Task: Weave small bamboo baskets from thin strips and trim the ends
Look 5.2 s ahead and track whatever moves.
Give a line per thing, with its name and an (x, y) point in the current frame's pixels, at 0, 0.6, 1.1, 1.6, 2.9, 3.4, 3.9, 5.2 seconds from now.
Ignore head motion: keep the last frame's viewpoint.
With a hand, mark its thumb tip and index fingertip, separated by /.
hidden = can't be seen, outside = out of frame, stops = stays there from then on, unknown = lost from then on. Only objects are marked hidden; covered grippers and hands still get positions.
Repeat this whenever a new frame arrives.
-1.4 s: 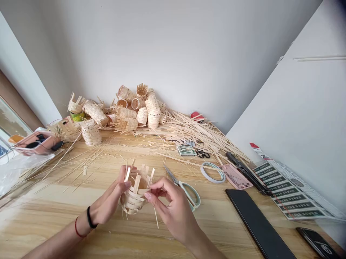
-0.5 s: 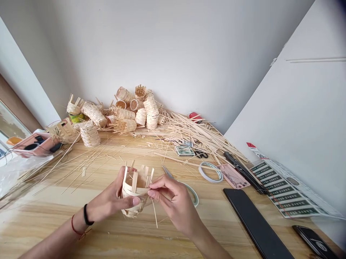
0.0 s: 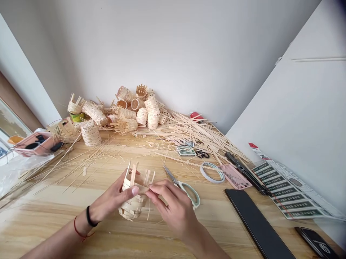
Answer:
partly woven bamboo basket: (134, 196) (133, 196) (134, 194) (138, 195) (137, 189) (137, 189) (137, 193) (137, 199)
left hand: (139, 186)/(140, 177) (140, 182)/(141, 177) (135, 188)/(136, 163) (139, 199)/(139, 165) (137, 206)/(142, 171) (143, 205)/(143, 174) (141, 211)/(145, 177) (135, 189)/(147, 176)
right hand: (151, 190)/(148, 193) (147, 194)/(143, 197) (145, 196)/(142, 196) (152, 192)/(147, 189) (149, 199)/(148, 204) (149, 200)/(149, 206) (145, 205)/(145, 209) (145, 204)/(149, 213)

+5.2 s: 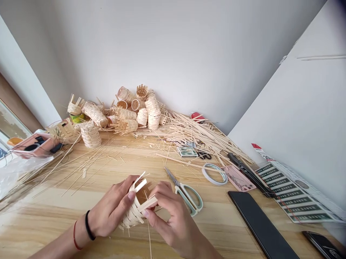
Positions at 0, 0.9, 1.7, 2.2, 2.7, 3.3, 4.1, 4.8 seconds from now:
partly woven bamboo basket: (137, 204) (127, 195) (145, 183) (138, 177) (149, 195) (150, 190) (150, 186) (147, 187)
left hand: (136, 192)/(148, 179) (117, 167)/(140, 171) (140, 202)/(141, 169) (132, 189)/(128, 164) unknown
right hand: (147, 209)/(150, 218) (142, 222)/(145, 176) (150, 199)/(155, 167) (149, 201)/(163, 180) (145, 222)/(151, 168) (146, 214)/(148, 173) (143, 201)/(153, 170) (139, 202)/(148, 169)

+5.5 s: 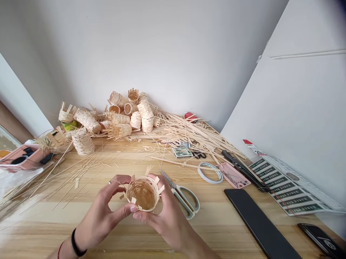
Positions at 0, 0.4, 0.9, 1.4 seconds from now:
partly woven bamboo basket: (143, 194) (142, 196) (135, 211) (133, 213)
left hand: (135, 201)/(134, 183) (128, 199)/(131, 184) (125, 192)/(124, 200) (120, 197)/(119, 206)
right hand: (132, 213)/(144, 175) (133, 214)/(144, 177) (141, 219)/(133, 188) (146, 218)/(130, 192)

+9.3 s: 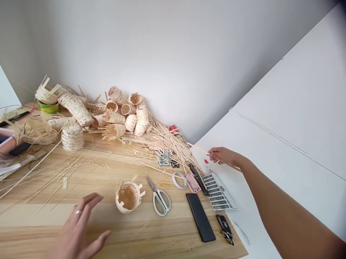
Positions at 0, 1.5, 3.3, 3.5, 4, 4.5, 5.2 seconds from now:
partly woven bamboo basket: (128, 197) hidden (126, 199) (126, 206) (128, 212) (130, 210) (130, 202)
flat bamboo strip: (214, 156) (139, 184) (124, 188) (120, 193) (125, 194) (125, 186) (121, 184)
right hand: (206, 155)/(209, 156) (148, 189)/(145, 196) (146, 189)/(141, 192) (141, 192)/(137, 198) (155, 195)/(155, 203) (151, 197)/(150, 206) (153, 195)/(146, 195)

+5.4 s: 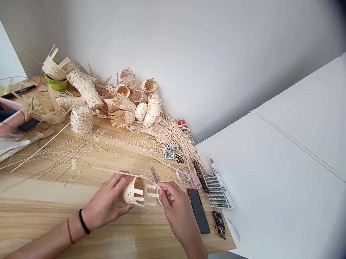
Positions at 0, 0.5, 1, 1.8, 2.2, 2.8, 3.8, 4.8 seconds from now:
partly woven bamboo basket: (137, 191) (137, 189) (138, 192) (137, 190) (135, 186) (133, 182) (141, 185) (137, 209)
flat bamboo strip: (129, 174) (131, 175) (131, 177) (131, 165) (127, 165) (124, 162) (131, 173) (142, 185)
left hand: (129, 201)/(137, 179) (129, 196)/(135, 178) (131, 199)/(138, 180) (131, 201)/(138, 176) (129, 198)/(135, 167) (128, 192)/(133, 164) (131, 194)/(125, 164) (131, 217)/(143, 185)
right hand: (163, 188)/(154, 187) (162, 190)/(154, 185) (161, 190)/(160, 192) (161, 192)/(156, 191) (157, 190)/(149, 187) (155, 186)/(145, 183) (156, 182)/(160, 172) (151, 190)/(148, 192)

